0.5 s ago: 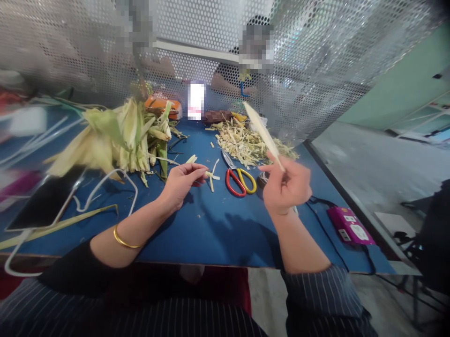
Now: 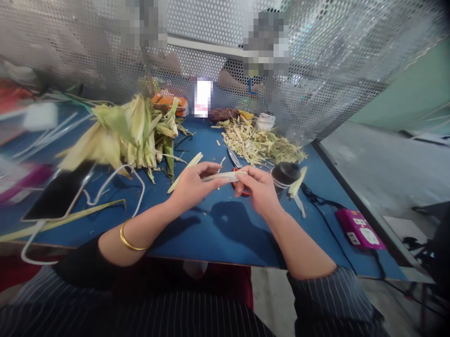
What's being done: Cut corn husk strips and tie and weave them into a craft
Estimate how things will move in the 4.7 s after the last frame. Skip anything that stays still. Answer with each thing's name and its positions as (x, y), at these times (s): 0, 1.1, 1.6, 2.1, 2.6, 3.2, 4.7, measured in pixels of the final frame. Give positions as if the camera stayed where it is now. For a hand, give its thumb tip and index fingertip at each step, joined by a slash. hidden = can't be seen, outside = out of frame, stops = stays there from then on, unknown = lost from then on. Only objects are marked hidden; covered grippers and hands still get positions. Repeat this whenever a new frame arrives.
pale corn husk strip: (225, 177) (220, 175) (212, 171) (205, 165) (198, 158) (204, 162) (195, 161)
scissors with red and yellow handles: (236, 165) (236, 165) (240, 173) (255, 172) (243, 178) (238, 184) (244, 188)
left hand: (225, 178)/(223, 172) (222, 175)/(218, 182) (216, 169)/(212, 175) (211, 162)/(207, 169) (203, 154)/(201, 159) (209, 158)/(206, 165) (201, 155)/(202, 163)
right hand: (239, 172)/(238, 180) (237, 175)/(237, 177) (248, 184)/(251, 175) (245, 173)/(248, 163) (237, 188)/(234, 174) (230, 188)/(227, 182) (217, 168)/(212, 168)

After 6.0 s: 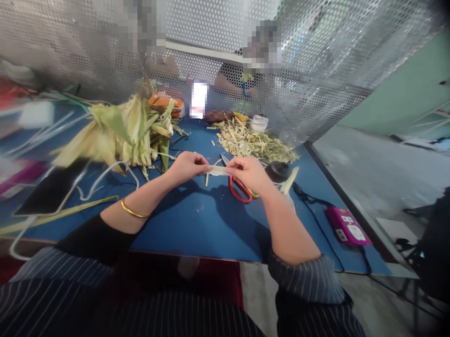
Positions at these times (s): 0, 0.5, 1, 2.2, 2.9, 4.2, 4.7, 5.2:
pale corn husk strip: (219, 170) (214, 144) (205, 150) (223, 177) (224, 177) (209, 146) (215, 145) (216, 149)
left hand: (212, 168)/(209, 170) (207, 149)/(207, 156) (212, 158)/(209, 164) (223, 188)/(217, 191) (223, 192)/(219, 191) (214, 164)/(212, 164) (216, 160)/(217, 166) (216, 163)/(216, 166)
right hand: (226, 170)/(227, 174) (230, 157)/(230, 161) (210, 173)/(210, 180) (231, 157)/(234, 159) (235, 154)/(237, 160) (215, 170)/(214, 172) (219, 167)/(221, 169) (214, 169)/(217, 167)

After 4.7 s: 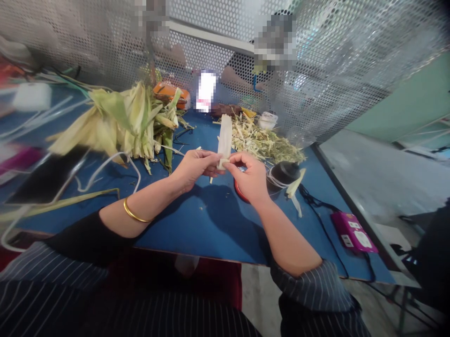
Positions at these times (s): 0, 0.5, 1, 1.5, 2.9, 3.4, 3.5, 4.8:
pale corn husk strip: (225, 139) (225, 144) (225, 146) (221, 142) (228, 142) (225, 143) (222, 143) (226, 150)
left hand: (225, 156)/(225, 162) (225, 159)/(224, 162) (228, 163)/(223, 165) (225, 160)/(220, 163) (230, 166)/(224, 164) (227, 161)/(222, 161) (226, 160)/(220, 159) (223, 160)/(222, 161)
right hand: (227, 164)/(229, 166) (222, 165)/(225, 163) (228, 162)/(229, 162) (227, 164)/(231, 156) (229, 162)/(231, 164) (230, 162)/(233, 163) (231, 161)/(229, 163) (229, 163)/(227, 165)

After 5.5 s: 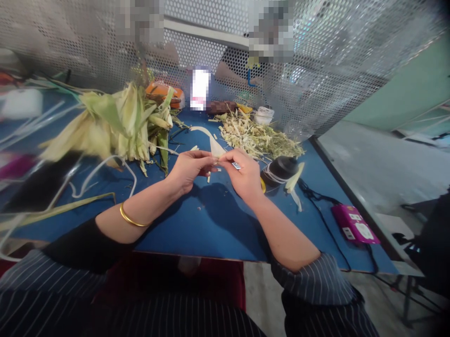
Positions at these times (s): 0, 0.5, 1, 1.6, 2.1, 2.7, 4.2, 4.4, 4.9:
pale corn husk strip: (214, 145) (218, 151) (213, 163) (203, 144) (212, 156) (224, 155) (205, 150) (204, 143) (204, 145)
right hand: (224, 161)/(221, 163) (224, 161)/(228, 157) (225, 160)/(231, 153) (224, 160)/(219, 161) (226, 159)/(223, 161) (225, 161)/(226, 162) (223, 160)/(225, 161) (224, 160)/(219, 161) (222, 161)/(217, 162)

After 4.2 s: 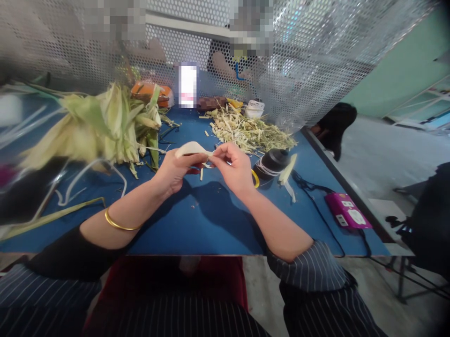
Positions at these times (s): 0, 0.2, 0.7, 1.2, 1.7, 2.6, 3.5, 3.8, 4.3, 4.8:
pale corn husk strip: (193, 148) (192, 141) (192, 143) (204, 156) (203, 157) (203, 144) (207, 149) (203, 144) (207, 145) (212, 150)
right hand: (212, 157)/(215, 158) (213, 157)/(208, 159) (212, 159)/(207, 160) (214, 156)/(215, 157) (215, 156)/(221, 150) (214, 157)/(211, 159) (215, 155)/(219, 154) (211, 157)/(211, 156) (214, 156)/(214, 158) (215, 155)/(221, 149)

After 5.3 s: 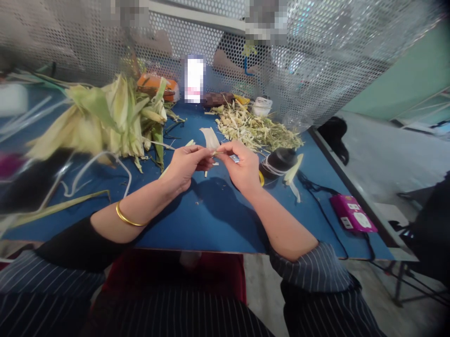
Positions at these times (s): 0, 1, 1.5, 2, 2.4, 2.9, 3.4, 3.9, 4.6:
pale corn husk strip: (210, 139) (218, 146) (211, 141) (218, 146) (219, 149) (216, 144) (212, 142) (217, 150) (213, 149)

